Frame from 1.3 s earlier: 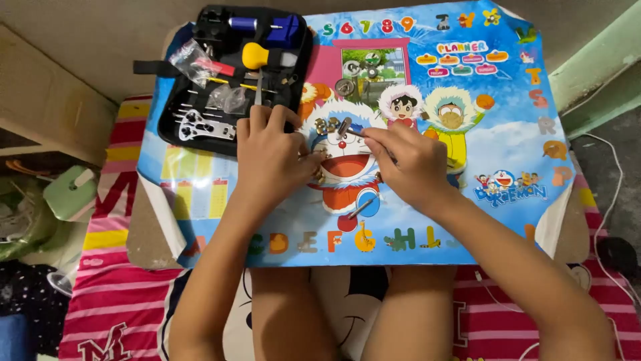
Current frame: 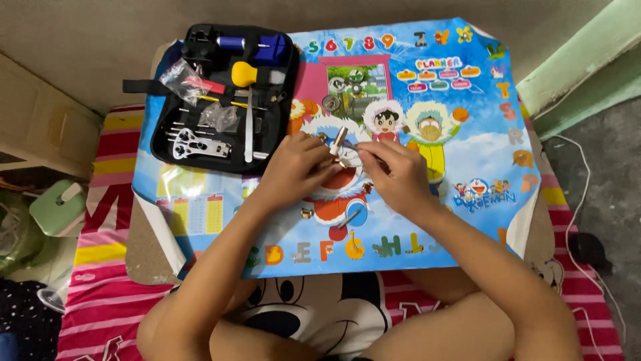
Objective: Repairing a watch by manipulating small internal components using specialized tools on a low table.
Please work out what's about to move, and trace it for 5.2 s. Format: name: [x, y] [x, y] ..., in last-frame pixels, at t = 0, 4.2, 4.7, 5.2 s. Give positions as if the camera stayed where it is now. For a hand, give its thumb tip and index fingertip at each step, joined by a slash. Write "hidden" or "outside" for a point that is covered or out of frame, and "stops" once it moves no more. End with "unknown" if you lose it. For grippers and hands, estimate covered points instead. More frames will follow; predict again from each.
small metal watchmaker's hammer: [348, 144] [409, 165] stops
gold metal wristwatch: [338, 162] [333, 182] stops

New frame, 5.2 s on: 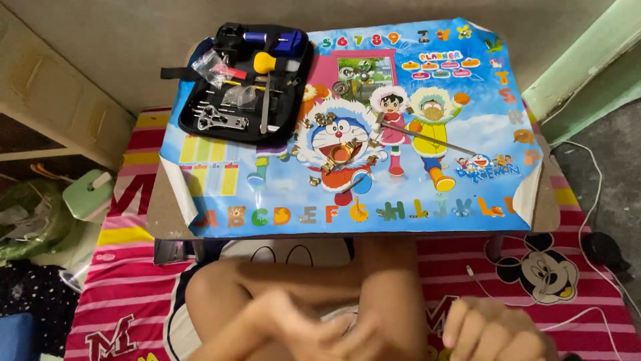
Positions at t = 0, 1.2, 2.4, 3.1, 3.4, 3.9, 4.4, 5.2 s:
left hand: [352, 321]/[382, 324] [342, 153]/[346, 145] [346, 150]/[348, 147] [347, 150]/[347, 146] [348, 151]/[348, 151] [345, 153]/[346, 161] stops
right hand: outside [350, 150]/[350, 143] [346, 152]/[352, 150] [356, 146]/[356, 147] [356, 152]/[354, 153] [356, 154]/[353, 154] [354, 149]/[357, 155] [358, 146]/[360, 144]

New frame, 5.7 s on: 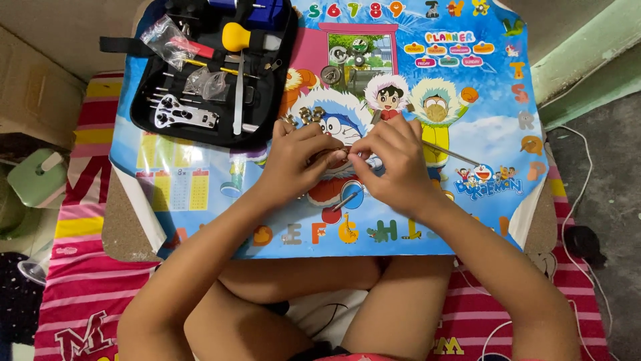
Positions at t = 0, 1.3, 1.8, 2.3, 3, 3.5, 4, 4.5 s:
small metal watchmaker's hammer: [428, 144] [428, 144] [428, 144] [428, 144] [428, 144] [388, 131] [371, 145] [369, 134]
gold metal wristwatch: [338, 155] [336, 160] [332, 165] [331, 168] [322, 161] [335, 153] stops
left hand: [342, 154]/[342, 151] [345, 158]/[342, 159] [343, 160]/[343, 167] [339, 166]/[332, 182] [328, 146]/[330, 162] [335, 151]/[329, 147] [333, 147]/[329, 147] [335, 151]/[333, 151]
right hand: [350, 153]/[350, 151] [350, 154]/[347, 159] [358, 153]/[347, 157] [348, 165]/[341, 172] [363, 150]/[355, 157] [395, 140]/[406, 125] [385, 134]/[396, 130] [380, 133]/[386, 134]

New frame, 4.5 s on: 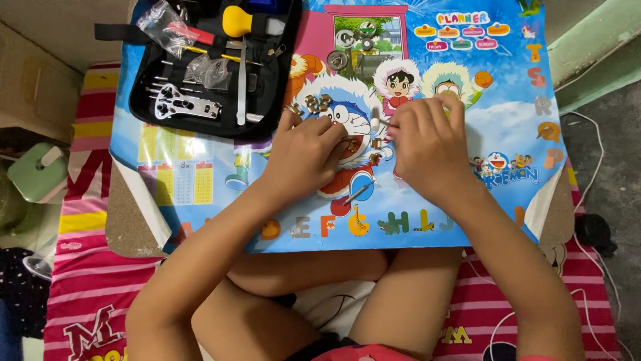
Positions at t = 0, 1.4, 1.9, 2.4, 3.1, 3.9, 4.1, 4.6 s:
small metal watchmaker's hammer: [384, 123] [358, 135] [359, 133] [366, 131] [372, 131] [353, 147] [353, 146] [362, 133]
left hand: [344, 142]/[341, 141] [338, 141]/[336, 139] [339, 138]/[336, 139] [336, 137]/[332, 139] [336, 137]/[332, 139] [335, 137]/[332, 140] [336, 137]/[333, 136] [333, 132]/[331, 126]
right hand: [392, 122]/[398, 123] [370, 138]/[376, 141] [369, 137]/[374, 140] [373, 137]/[377, 137] [378, 135]/[379, 137] [368, 140]/[366, 138] [365, 140]/[364, 142] [369, 135]/[371, 132]

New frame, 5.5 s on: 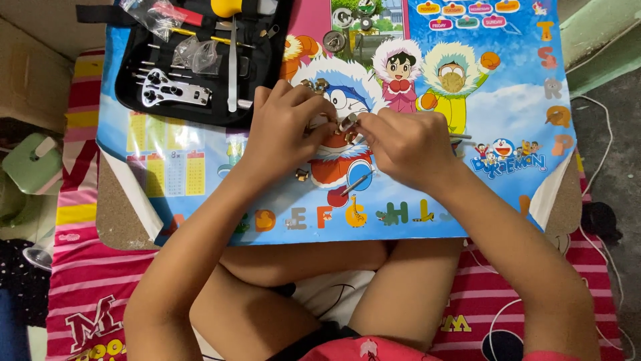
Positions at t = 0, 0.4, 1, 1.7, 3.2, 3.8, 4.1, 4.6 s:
small metal watchmaker's hammer: [354, 123] [345, 128] [407, 92] [359, 126] [385, 90] [374, 113] [375, 114] [372, 120]
gold metal wristwatch: [335, 132] [329, 131] [337, 131] [338, 133] [351, 137] [339, 131] [337, 133] [347, 143]
left hand: [336, 123]/[331, 120] [334, 122]/[330, 120] [332, 124]/[328, 120] [337, 130]/[335, 124] [357, 129]/[355, 130] [352, 122]/[346, 120] [352, 124]/[339, 130] [357, 134]/[339, 146]
right hand: [365, 125]/[363, 119] [365, 130]/[355, 121] [406, 94]/[399, 93] [367, 127]/[366, 126] [394, 95]/[394, 102] [385, 113]/[384, 126] [388, 113]/[383, 125] [387, 119]/[381, 125]

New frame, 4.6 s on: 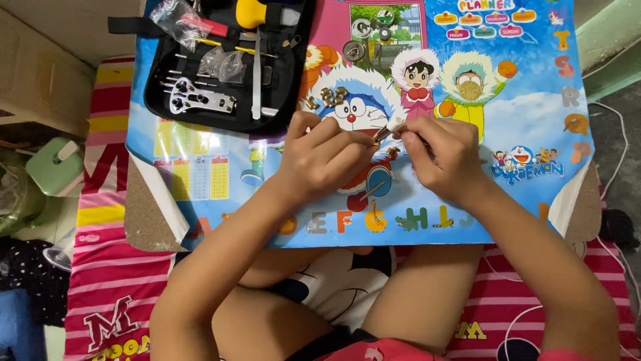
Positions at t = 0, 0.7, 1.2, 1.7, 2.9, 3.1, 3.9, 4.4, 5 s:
small metal watchmaker's hammer: [392, 129] [396, 122] [388, 128] [392, 130] [396, 108] stops
gold metal wristwatch: [369, 152] [358, 139] [358, 139] [355, 140] [349, 139] [350, 140] [358, 143] [360, 138] [355, 135]
left hand: [378, 143]/[360, 155] [363, 122]/[366, 117] [361, 130]/[364, 126] [357, 127]/[363, 123] [366, 137]/[365, 130] [368, 139]/[369, 133] [368, 138]/[372, 134] [368, 137]/[372, 128] [361, 130]/[366, 120]
right hand: [407, 128]/[400, 134] [411, 122]/[410, 133] [400, 126]/[402, 135] [399, 134]/[400, 133] [385, 135]/[390, 117] [381, 143]/[382, 132] [373, 142]/[377, 137] [376, 134]/[382, 130] [393, 115]/[398, 119]

